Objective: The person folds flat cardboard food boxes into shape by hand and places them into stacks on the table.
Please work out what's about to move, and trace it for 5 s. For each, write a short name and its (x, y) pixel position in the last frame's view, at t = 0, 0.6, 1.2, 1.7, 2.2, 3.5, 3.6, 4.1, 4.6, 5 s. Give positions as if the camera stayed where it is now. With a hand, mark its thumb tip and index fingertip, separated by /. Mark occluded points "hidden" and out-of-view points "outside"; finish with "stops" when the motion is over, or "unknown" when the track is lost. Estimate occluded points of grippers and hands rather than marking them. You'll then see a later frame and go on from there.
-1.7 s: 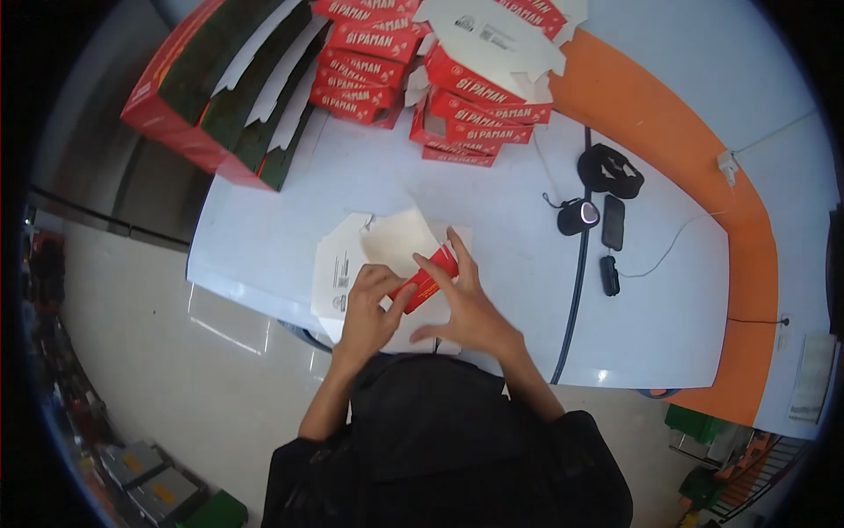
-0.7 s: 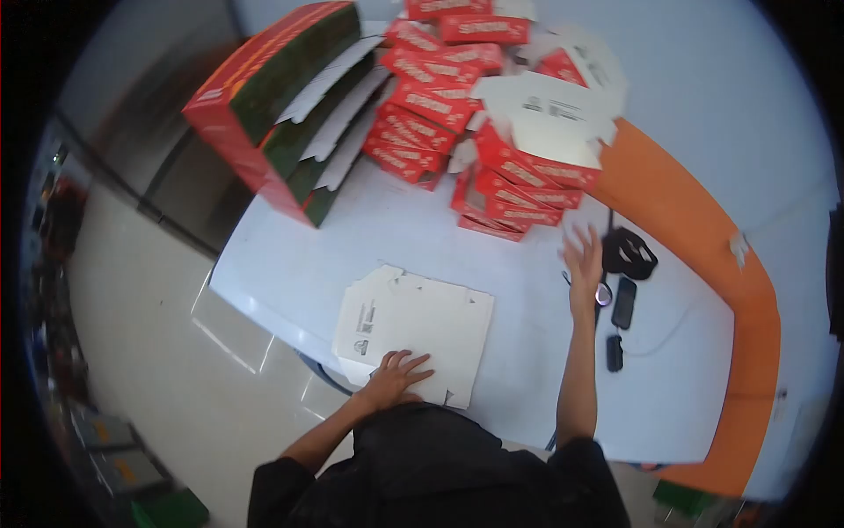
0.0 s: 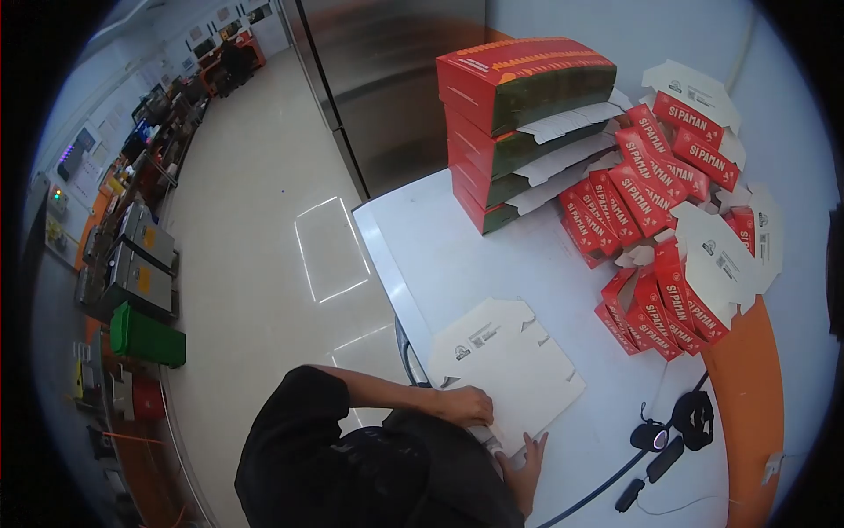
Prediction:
red and white cardboard food box: (506, 371) (510, 384) (506, 385) (511, 387) (503, 382) (541, 375) (564, 371) (590, 428) (546, 398) (544, 395)
left hand: (481, 427)/(488, 425) (502, 420)/(510, 419) (507, 403)/(511, 402) (510, 416)/(511, 415) (519, 418)/(521, 417) (506, 413)/(529, 408) (511, 429)/(539, 424) (510, 421)/(522, 398) (500, 395)/(507, 383) (501, 420)/(520, 409)
right hand: (494, 457)/(527, 436) (537, 446)/(540, 441) (551, 443)/(553, 440) (540, 429)/(547, 423) (543, 431)/(545, 424) (525, 417)/(529, 412) (527, 416)/(531, 411) (565, 439)/(587, 409) (512, 418)/(511, 408) (523, 419)/(523, 408)

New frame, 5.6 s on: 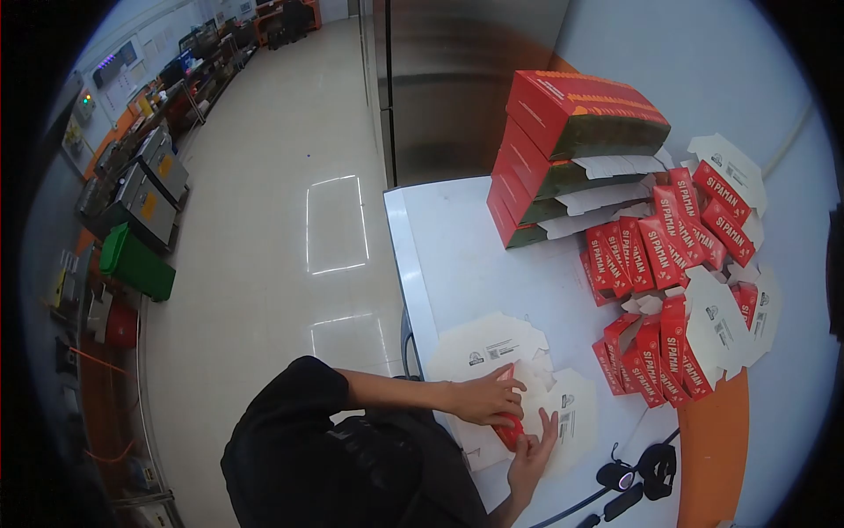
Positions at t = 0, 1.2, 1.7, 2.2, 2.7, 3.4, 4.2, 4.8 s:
red and white cardboard food box: (538, 409) (526, 402) (714, 360) (716, 325) stops
red and white cardboard food box: (481, 360) (481, 360) (481, 360) (481, 360) (508, 388) (503, 383) (515, 388) (525, 392)
left hand: (507, 425)/(509, 419) (515, 430)/(521, 421) (468, 447)/(506, 432) (459, 422)/(469, 422) (525, 384)/(522, 387) (522, 406)/(520, 406) (485, 422)/(496, 418) (514, 400)/(525, 393)
right hand: (519, 436)/(552, 413) (505, 440)/(540, 417) (680, 431)/(738, 418) (597, 431)/(637, 416) (545, 464)/(554, 448) (532, 438)/(547, 427) (526, 437)/(527, 428) (512, 428)/(517, 418)

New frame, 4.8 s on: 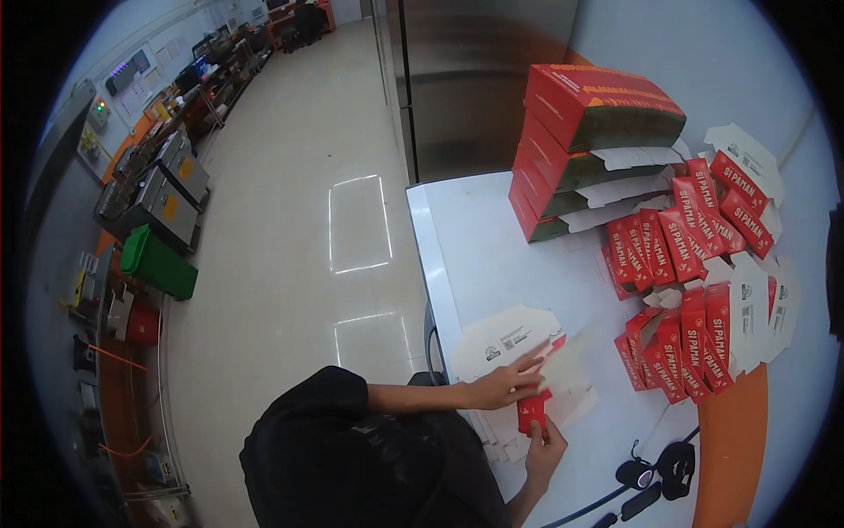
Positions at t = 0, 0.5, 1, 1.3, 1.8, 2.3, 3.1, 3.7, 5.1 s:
red and white cardboard food box: (547, 385) (592, 385) (569, 389) (534, 366) (512, 348) (510, 328) (522, 315) (602, 299) (732, 270)
red and white cardboard food box: (498, 350) (498, 350) (498, 350) (498, 350) (498, 350) (498, 350) (498, 350) (498, 350) (526, 347)
left hand: (536, 392)/(547, 386) (519, 432)/(548, 425) (501, 375)/(510, 352) (481, 355)/(495, 344) (489, 355)/(494, 347) (488, 345)/(490, 348) (491, 334)/(488, 338) (491, 359)/(520, 320) (503, 340)/(519, 318)
right hand: (534, 422)/(539, 411) (535, 414)/(534, 408) (498, 393)/(542, 359) (484, 396)/(506, 368) (500, 364)/(504, 354) (489, 335)/(506, 312) (513, 340)/(519, 335) (547, 338)/(614, 349) (540, 388)/(543, 387)

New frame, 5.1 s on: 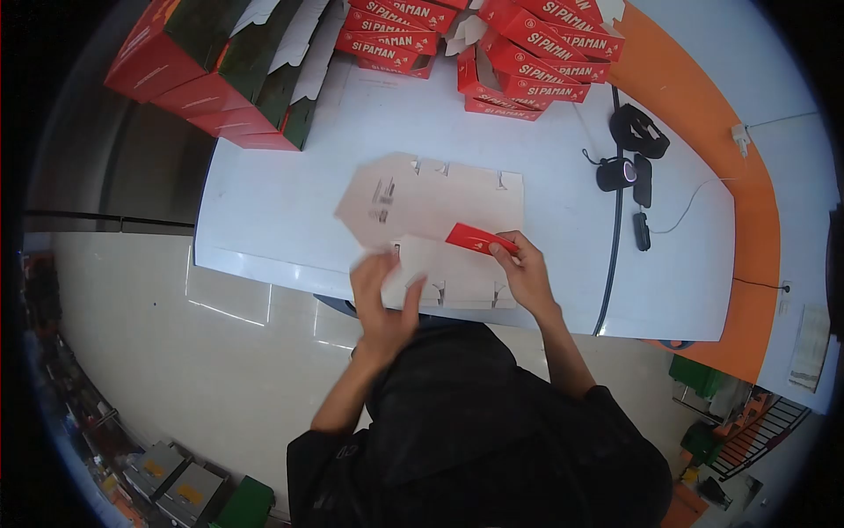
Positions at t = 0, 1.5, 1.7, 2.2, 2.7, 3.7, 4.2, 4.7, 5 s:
red and white cardboard food box: (433, 224) (411, 226) (422, 238) (431, 257) (457, 228) (446, 219) (440, 230) (446, 222) (440, 233)
left hand: (420, 281)/(405, 256) (395, 256)/(401, 251) (423, 268)/(424, 262) (445, 269)/(445, 265) (477, 308)/(481, 280) (390, 286)/(385, 257) (417, 259)/(427, 222) (405, 239)/(417, 233) (455, 283)/(454, 274)
right hand: (492, 247)/(491, 239) (464, 293)/(457, 275) (454, 261)/(455, 247) (452, 277)/(448, 261) (461, 275)/(454, 250) (436, 278)/(428, 272) (490, 252)/(491, 234) (493, 246)/(495, 236) (478, 264)/(476, 256)

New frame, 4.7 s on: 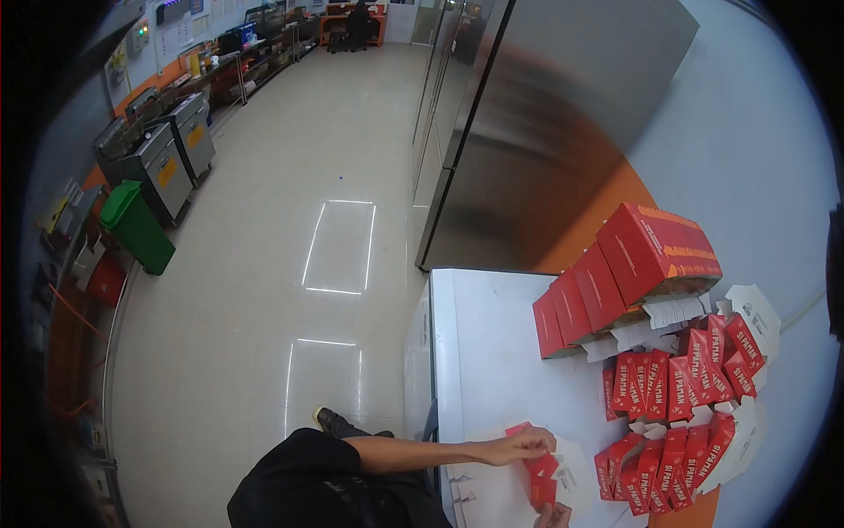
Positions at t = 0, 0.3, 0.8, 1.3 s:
red and white cardboard food box: (547, 473) (537, 472) (527, 466) (540, 464)
left hand: (544, 456)/(546, 461) (524, 495)/(526, 492) (516, 477)/(522, 464) (510, 476)/(513, 469)
right hand: (549, 505)/(551, 504) (532, 503)/(530, 500) (526, 481)/(530, 476) (520, 484)/(540, 472)

